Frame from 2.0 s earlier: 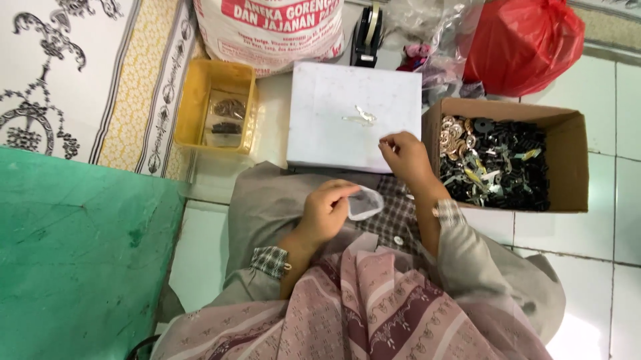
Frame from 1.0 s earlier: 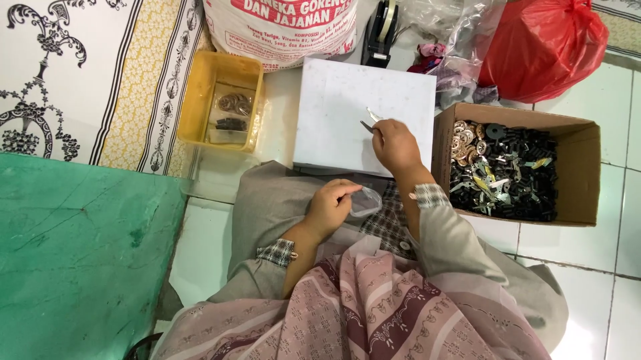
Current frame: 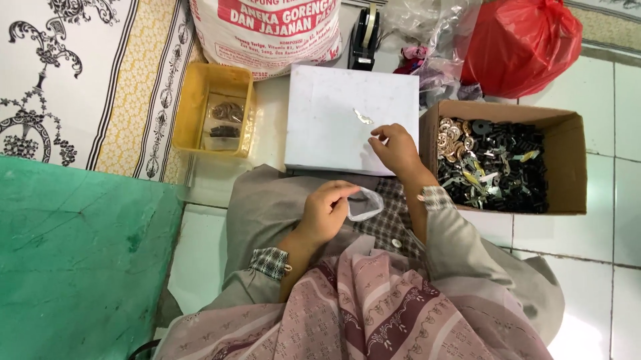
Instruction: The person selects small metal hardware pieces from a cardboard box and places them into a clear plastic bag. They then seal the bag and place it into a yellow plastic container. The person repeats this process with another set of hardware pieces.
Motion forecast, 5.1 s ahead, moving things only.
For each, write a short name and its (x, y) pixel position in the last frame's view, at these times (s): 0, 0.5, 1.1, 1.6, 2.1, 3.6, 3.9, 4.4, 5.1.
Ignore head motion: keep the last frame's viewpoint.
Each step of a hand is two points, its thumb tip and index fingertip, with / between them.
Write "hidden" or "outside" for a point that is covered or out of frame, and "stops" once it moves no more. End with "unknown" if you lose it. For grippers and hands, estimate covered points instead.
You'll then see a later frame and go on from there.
clear plastic bag: (365, 205) (355, 197) (358, 197) (350, 201) (354, 201) (376, 188) (378, 187) (380, 185) (391, 181)
left hand: (346, 197)/(360, 188) (338, 192)/(350, 183) (340, 193)/(353, 185) (341, 193)/(353, 187) (344, 197)/(354, 181) (360, 173)/(371, 173) (368, 186)/(374, 168) (364, 169)/(367, 170) (376, 175)/(378, 178)
right hand: (373, 139)/(374, 133) (368, 125)/(372, 123) (378, 196)/(371, 193) (359, 199)/(359, 198) (364, 197)/(361, 191) (391, 181)/(385, 174) (402, 180)/(395, 170) (406, 178)/(393, 169) (389, 182)/(396, 168)

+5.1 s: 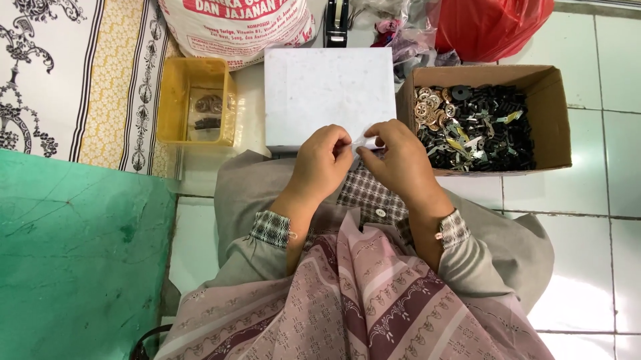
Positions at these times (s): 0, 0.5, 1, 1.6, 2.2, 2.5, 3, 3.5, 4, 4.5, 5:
clear plastic bag: (362, 147) (351, 156) (346, 159) (354, 95) (339, 104) (338, 116) (342, 123) stops
left hand: (346, 143)/(347, 145) (330, 151)/(333, 152) (322, 154)/(329, 150) (329, 66)/(344, 54) (325, 152)/(332, 149) (330, 157)/(330, 156) (335, 148)/(347, 133) (327, 143)/(328, 138) (331, 174)/(328, 165) (327, 167)/(326, 171) (323, 170)/(325, 171)
right hand: (361, 149)/(366, 135) (368, 154)/(371, 149) (368, 153)/(361, 146) (385, 63)/(374, 58) (361, 147)/(350, 144) (353, 165)/(346, 160) (357, 171)/(355, 172) (371, 169)/(367, 168) (358, 175)/(358, 170) (359, 171)/(361, 170) (359, 167)/(360, 159)

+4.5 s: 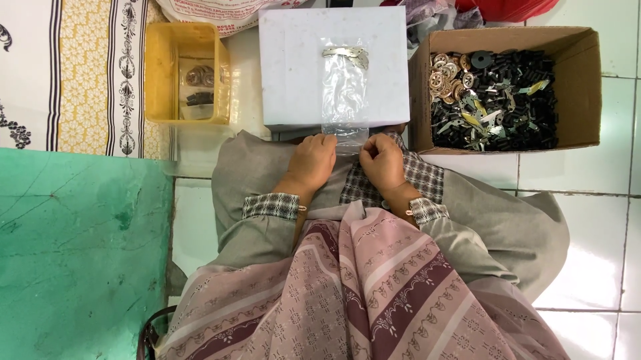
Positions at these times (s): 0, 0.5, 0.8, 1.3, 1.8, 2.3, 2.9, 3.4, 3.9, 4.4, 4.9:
clear plastic bag: (345, 96) (344, 95) (344, 96) (344, 94) (349, 91) (349, 91) (347, 99) (348, 96) (348, 85) (346, 77) (346, 79)
left hand: (329, 147)/(328, 152) (326, 150)/(328, 152) (330, 151)/(327, 151) (331, 147)/(327, 147) (349, 120)/(361, 112) (354, 127)/(366, 104) (344, 141)/(345, 141) (344, 149)/(341, 154) (361, 120)/(366, 112) (371, 125)/(384, 102) (370, 126)/(384, 102)
right hand: (364, 151)/(366, 150) (364, 147)/(365, 138) (359, 147)/(363, 143) (359, 148)/(362, 142) (361, 150)/(363, 143) (368, 163)/(366, 157) (383, 149)/(381, 145) (381, 144)/(382, 142) (373, 150)/(380, 136) (371, 156)/(372, 152) (392, 151)/(391, 147)

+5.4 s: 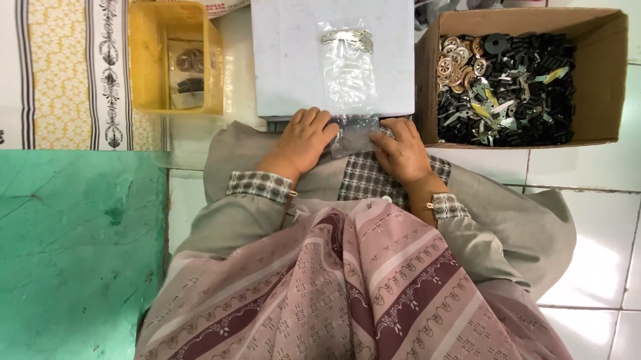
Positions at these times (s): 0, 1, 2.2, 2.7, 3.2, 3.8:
clear plastic bag: (350, 85) (346, 77) (347, 79) (347, 78) (347, 77) (347, 72)
left hand: (332, 128)/(333, 130) (331, 128)/(331, 126) (330, 115)/(325, 106) (341, 120)/(340, 123) (340, 123)/(339, 127) (331, 106)/(330, 104)
right hand: (375, 142)/(373, 136) (367, 129)/(367, 123) (371, 108)/(370, 111) (367, 113)/(369, 113) (358, 133)/(358, 121) (363, 106)/(363, 100)

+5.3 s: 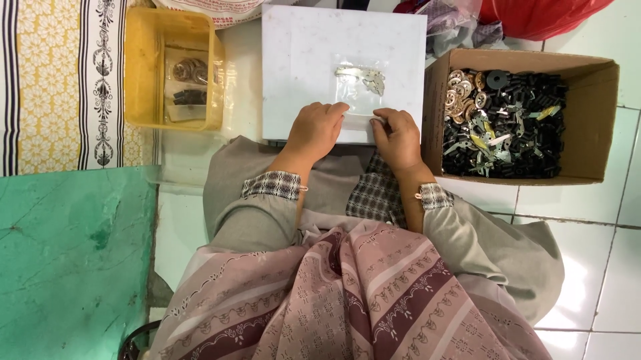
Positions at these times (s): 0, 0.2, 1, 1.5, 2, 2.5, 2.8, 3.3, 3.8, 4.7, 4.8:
left hand: (340, 116)/(345, 111) (341, 114)/(342, 111) (350, 123)/(345, 114) (342, 111)/(343, 105) (343, 108)/(342, 100) (350, 117)/(351, 113) (348, 123)/(351, 112) (348, 126)/(349, 112) (347, 126)/(349, 119) (366, 132)/(370, 109) (361, 141)/(365, 106)
right hand: (376, 121)/(376, 113) (374, 117)/(377, 110) (369, 118)/(366, 113) (378, 109)/(377, 107) (374, 106)/(376, 104) (374, 107)/(376, 105) (370, 118)/(375, 102) (372, 121)/(375, 103) (377, 115)/(376, 106) (377, 102)/(381, 100) (377, 102)/(381, 100)

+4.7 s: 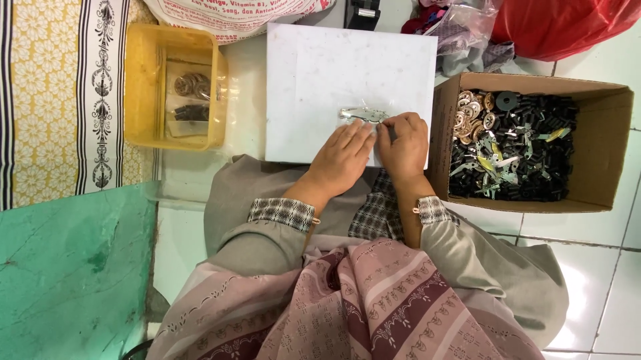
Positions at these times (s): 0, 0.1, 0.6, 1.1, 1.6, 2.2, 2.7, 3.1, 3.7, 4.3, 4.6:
left hand: (370, 156)/(375, 135) (365, 165)/(370, 131) (363, 169)/(368, 130) (360, 168)/(367, 129) (362, 169)/(371, 134) (360, 167)/(365, 129) (362, 170)/(367, 130) (366, 172)/(370, 132) (366, 159)/(371, 123) (363, 166)/(369, 127) (360, 172)/(368, 134)
right hand: (382, 126)/(387, 124) (382, 126)/(386, 124) (373, 133)/(373, 114) (354, 153)/(374, 110) (372, 160)/(383, 131) (361, 163)/(372, 129) (371, 144)/(377, 125) (397, 37)/(394, 27) (369, 13)/(373, 18) (375, 8)/(379, 13) (373, 14)/(372, 17)

